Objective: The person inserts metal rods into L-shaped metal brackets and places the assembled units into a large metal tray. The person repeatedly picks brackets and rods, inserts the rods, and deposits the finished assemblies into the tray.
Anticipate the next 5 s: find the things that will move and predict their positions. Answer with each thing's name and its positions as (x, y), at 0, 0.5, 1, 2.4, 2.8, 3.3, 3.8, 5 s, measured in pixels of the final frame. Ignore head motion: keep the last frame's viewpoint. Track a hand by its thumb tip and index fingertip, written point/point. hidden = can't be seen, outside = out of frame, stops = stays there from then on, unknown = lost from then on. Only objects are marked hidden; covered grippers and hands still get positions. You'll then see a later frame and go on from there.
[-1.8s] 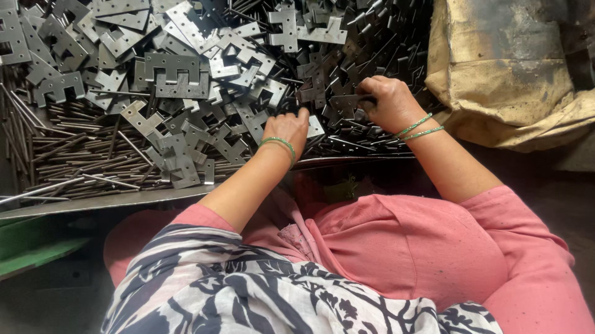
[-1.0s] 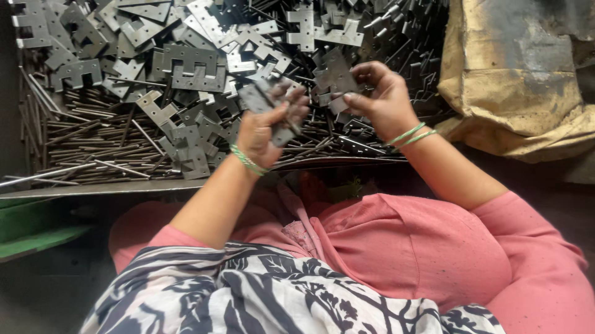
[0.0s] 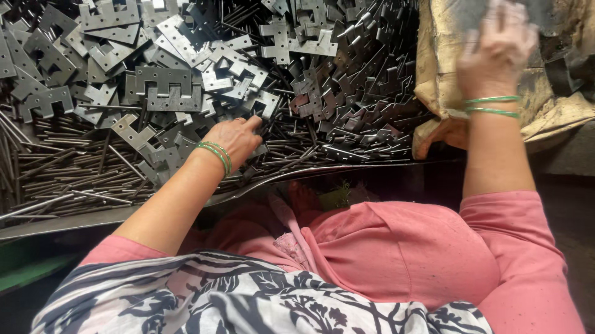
silver notched hinge leaf: (519, 22) (520, 53) hidden hidden hidden hidden hidden hidden
dark notched hinge leaf: (502, 21) (507, 49) hidden hidden hidden hidden hidden hidden
silver notched hinge leaf: (253, 148) (244, 129) (179, 107) (290, 141) (515, 16) (498, 48) (498, 48) hidden
dark notched hinge leaf: hidden (307, 92) (319, 72) (297, 140) (504, 15) (488, 44) (488, 44) hidden
silver notched hinge leaf: hidden hidden hidden hidden hidden (266, 136) (228, 115) (253, 130)
dark notched hinge leaf: hidden hidden hidden hidden hidden hidden (334, 77) (336, 109)
left hand: (243, 148)/(251, 145) (249, 122)/(252, 117) (211, 116)/(199, 71) (283, 113)/(290, 115) (247, 163)/(256, 160) (260, 141)/(272, 118) (222, 122)/(209, 106) (245, 133)/(251, 126)
right hand: (477, 31)/outside (314, 110)/(304, 95) (334, 70)/(336, 66) (311, 141)/(281, 106) (500, 43)/(510, 2) (335, 107)/(322, 100) (351, 86)/(344, 70) (347, 116)/(339, 98)

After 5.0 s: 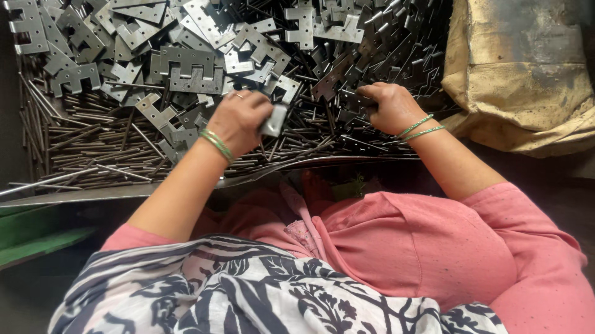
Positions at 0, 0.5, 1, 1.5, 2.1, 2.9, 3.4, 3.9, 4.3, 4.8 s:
silver notched hinge leaf: (272, 119) (261, 120) (461, 11) (541, 32) (541, 32) hidden hidden hidden hidden hidden
dark notched hinge leaf: (355, 102) (294, 93) (448, 12) (531, 30) (531, 30) hidden hidden hidden hidden hidden
silver notched hinge leaf: hidden hidden hidden hidden (205, 89) (267, 132) (270, 110) (369, 59) (535, 7) (534, 16)
dark notched hinge leaf: hidden hidden hidden hidden (383, 80) (345, 97) (332, 77) (363, 58) (525, 7) (524, 15)
silver notched hinge leaf: hidden hidden hidden hidden hidden hidden hidden hidden (203, 132) (187, 99)
left hand: (263, 122)/(269, 116) (259, 92)/(274, 83) (272, 142)/(271, 111) (265, 124)/(272, 115) (232, 103)/(228, 68) (257, 130)/(262, 130) (272, 88)/(284, 79) (246, 138)/(225, 112) (206, 140)/(205, 133) (176, 77)/(199, 73)
right hand: (365, 110)/(359, 91) (308, 114)/(297, 80) (453, 31)/outside (425, 71)/(411, 54) (382, 80)/(383, 72) (369, 109)/(355, 91) (349, 102)/(339, 69) (388, 72)/(385, 50) (532, 33)/outside (363, 133)/(356, 115)

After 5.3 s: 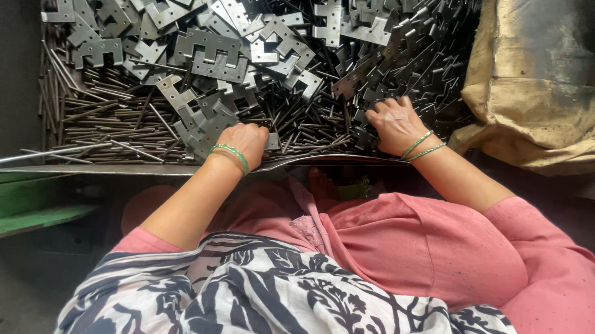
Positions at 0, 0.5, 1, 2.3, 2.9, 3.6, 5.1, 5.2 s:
silver notched hinge leaf: (265, 141) (268, 149) (273, 150) outside (572, 63) (572, 63) hidden hidden
dark notched hinge leaf: (370, 113) (369, 126) (385, 95) (588, 19) (562, 62) (562, 62) hidden hidden
silver notched hinge leaf: hidden hidden hidden (218, 117) (238, 118) (263, 120) (413, 53) (530, 16)
dark notched hinge leaf: hidden hidden hidden hidden (405, 86) (421, 59) (406, 57) (513, 20)
left hand: (262, 152)/(258, 141) (254, 150)/(268, 144) (261, 151)/(273, 141) (223, 140)/(207, 122) (236, 103)/(242, 108) (255, 121)/(258, 118) (278, 137)/(263, 101) (235, 141)/(224, 109)
right hand: (382, 139)/(375, 121) (372, 143)/(360, 130) (394, 83)/(390, 76) (562, 58)/(581, 30) (413, 96)/(403, 91) (433, 54)/(434, 54) (428, 71)/(433, 46) (520, 40)/(546, 7)

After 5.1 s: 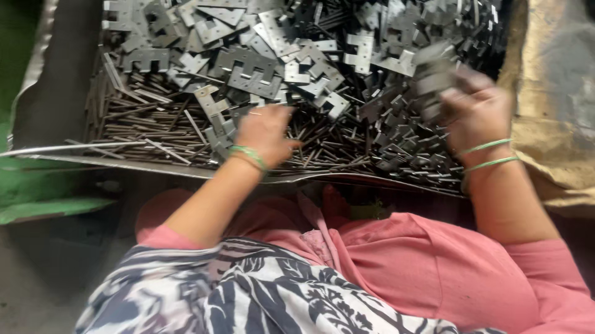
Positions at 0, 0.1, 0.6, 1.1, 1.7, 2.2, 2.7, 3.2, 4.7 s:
silver notched hinge leaf: (437, 79) (551, 54) (584, 93) (584, 93) hidden hidden hidden hidden hidden
dark notched hinge leaf: (430, 82) (534, 56) (573, 92) (573, 92) hidden hidden hidden hidden hidden
silver notched hinge leaf: hidden hidden (248, 131) (224, 94) (303, 129) (322, 130) (521, 61) (586, 93) hidden
dark notched hinge leaf: hidden hidden hidden (371, 91) (418, 76) (330, 129) (503, 63) (574, 91) hidden
silver notched hinge leaf: hidden hidden hidden hidden hidden hidden (237, 122) (259, 128) (312, 148)
left hand: (298, 146)/(288, 111) (257, 147)/(250, 116) (247, 152)/(252, 117) (240, 93)/(236, 76) (292, 136)/(297, 127) (303, 103)/(331, 107) (247, 122)/(224, 105) (253, 122)/(246, 112) (311, 148)/(305, 134)
right hand: (449, 97)/(455, 74) (540, 76)/(567, 48) (470, 80)/(467, 54) (385, 119)/(372, 106) (418, 97)/(435, 66) (335, 151)/(329, 112) (513, 67)/(536, 37) (460, 88)/(448, 72) (371, 165)/(351, 152)

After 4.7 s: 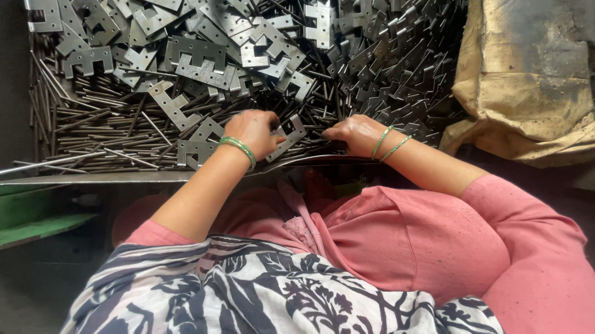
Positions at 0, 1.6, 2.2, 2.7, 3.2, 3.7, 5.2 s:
silver notched hinge leaf: (285, 137) hidden (550, 38) (550, 38) (550, 38) hidden hidden
silver notched hinge leaf: hidden (286, 133) (241, 99) (286, 131) (297, 133) (297, 129) (491, 28)
dark notched hinge leaf: hidden hidden hidden (373, 107) (385, 71) (379, 93) (475, 33)
left hand: (281, 138)/(273, 124) (281, 154)/(287, 113) (234, 80)/(246, 71) (277, 136)/(276, 128) (284, 134)/(285, 122) (287, 136)/(295, 128) (259, 149)/(255, 109)

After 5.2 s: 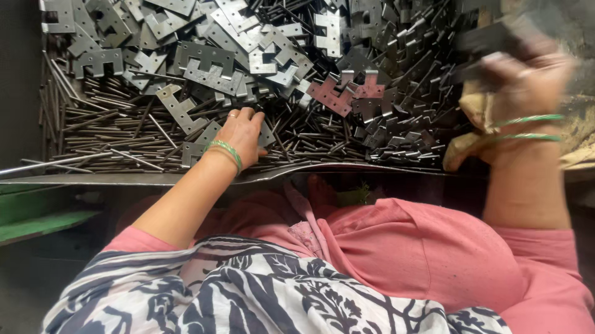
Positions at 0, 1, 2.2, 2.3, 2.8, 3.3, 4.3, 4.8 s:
silver notched hinge leaf: (258, 135) (231, 91) (280, 121) (285, 104) (420, 82) (555, 61) hidden hidden
dark notched hinge leaf: hidden (319, 94) (291, 124) (295, 109) (415, 86) (544, 61) hidden hidden
silver notched hinge leaf: hidden hidden (209, 131) (209, 131) (214, 131) (220, 138) (252, 110) (281, 126)
dark notched hinge leaf: hidden hidden hidden hidden hidden hidden (401, 71) (327, 87)
left hand: (264, 151)/(262, 112) (254, 103)/(254, 90) (268, 98)/(296, 97) (289, 106)/(298, 98) (218, 139)/(207, 117) (221, 145)/(217, 124) (247, 127)/(250, 110) (273, 93)/(299, 93)
right hand: (489, 65)/(500, 48) (333, 111)/(316, 75) (306, 143)/(282, 109) (318, 131)/(297, 98) (528, 52)/(535, 32) (358, 83)/(336, 57) (388, 62)/(379, 50) (324, 111)/(317, 69)

